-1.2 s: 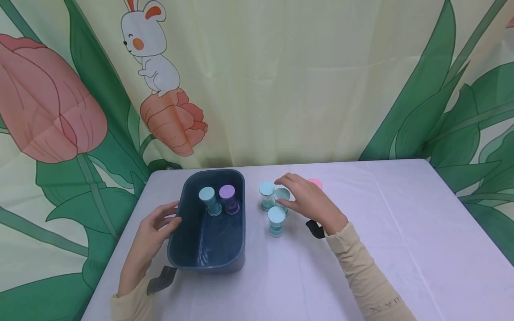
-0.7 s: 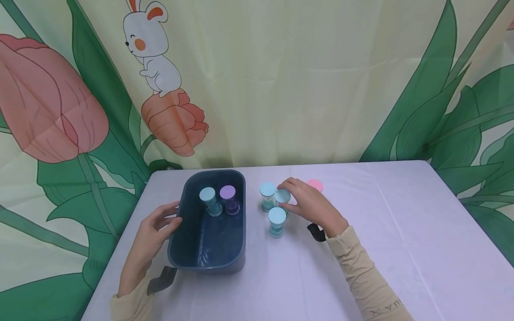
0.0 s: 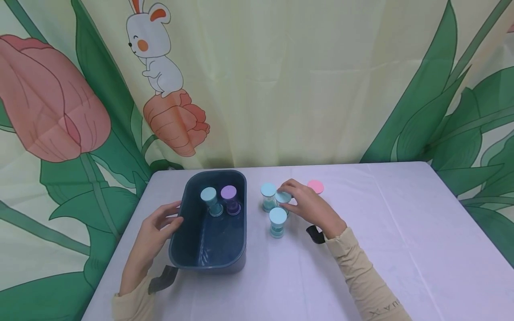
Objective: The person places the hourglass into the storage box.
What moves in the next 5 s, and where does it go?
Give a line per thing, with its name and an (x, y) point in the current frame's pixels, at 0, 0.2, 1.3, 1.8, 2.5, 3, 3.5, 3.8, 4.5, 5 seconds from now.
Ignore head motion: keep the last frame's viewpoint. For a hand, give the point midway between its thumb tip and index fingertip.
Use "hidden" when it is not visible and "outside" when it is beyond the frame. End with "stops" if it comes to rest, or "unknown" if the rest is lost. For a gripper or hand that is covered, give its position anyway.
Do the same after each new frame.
light blue hourglass: (283, 202) (283, 201) (286, 194) (284, 190) (261, 186) (247, 186) (237, 188) (230, 189) (214, 196) (212, 201)
right hand: (282, 202) (283, 200) (287, 190) (284, 185) (261, 182) (246, 181) (234, 184) (225, 185) (209, 192) (205, 195)

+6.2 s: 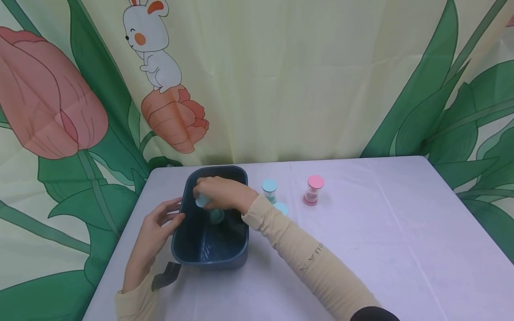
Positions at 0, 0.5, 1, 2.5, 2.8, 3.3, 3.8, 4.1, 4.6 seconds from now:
right hand: (201, 206) (201, 209) (202, 210) (228, 194) (239, 195) (256, 198) (265, 202) (270, 204) (271, 209)

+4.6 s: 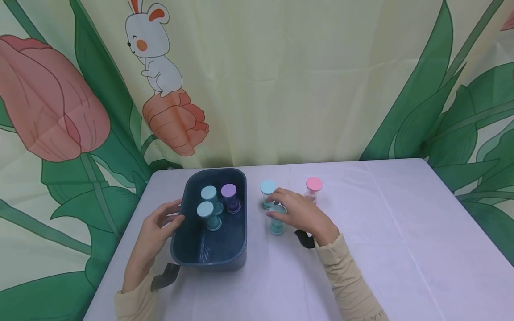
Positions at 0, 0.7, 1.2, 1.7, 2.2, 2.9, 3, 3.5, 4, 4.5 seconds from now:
light blue hourglass: (277, 219) (276, 219) (274, 216) (272, 209) (267, 204) (260, 196) (260, 196) (255, 193) (247, 190) (239, 191)
right hand: (270, 211) (271, 216) (269, 213) (268, 207) (261, 202) (255, 193) (254, 193) (250, 191) (241, 188) (233, 190)

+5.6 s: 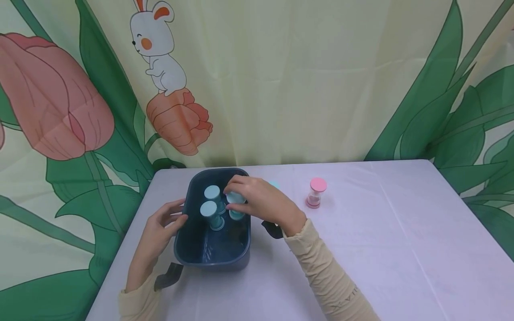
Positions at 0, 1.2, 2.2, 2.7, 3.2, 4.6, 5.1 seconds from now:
light blue hourglass: (236, 205) (234, 216) stops
right hand: (228, 204) (226, 215) (228, 213) (237, 205) (249, 198) (266, 193) (270, 194)

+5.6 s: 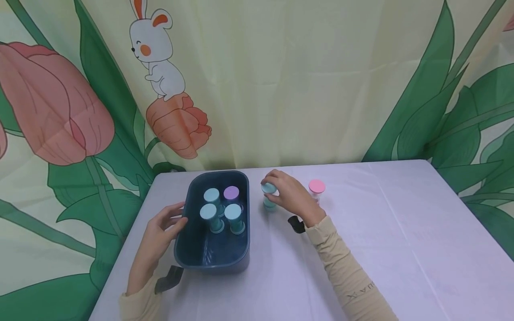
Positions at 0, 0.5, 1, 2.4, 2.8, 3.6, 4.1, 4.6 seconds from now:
light blue hourglass: (269, 196) (267, 192) (266, 192) (257, 195) (256, 197) (237, 200) (223, 207) (214, 215)
right hand: (267, 192) (265, 188) (264, 187) (255, 191) (254, 193) (232, 196) (216, 204) (206, 211)

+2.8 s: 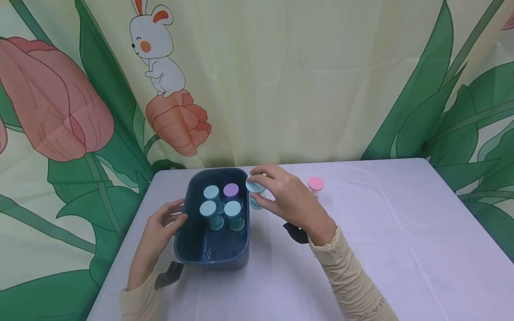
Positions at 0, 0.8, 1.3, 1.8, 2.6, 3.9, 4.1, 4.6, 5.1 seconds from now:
light blue hourglass: (256, 193) (238, 197) (224, 203) (214, 211) (208, 224) (207, 233) stops
right hand: (254, 190) (232, 193) (216, 200) (206, 207) (197, 221) (200, 235) (199, 232) (204, 228) (215, 217)

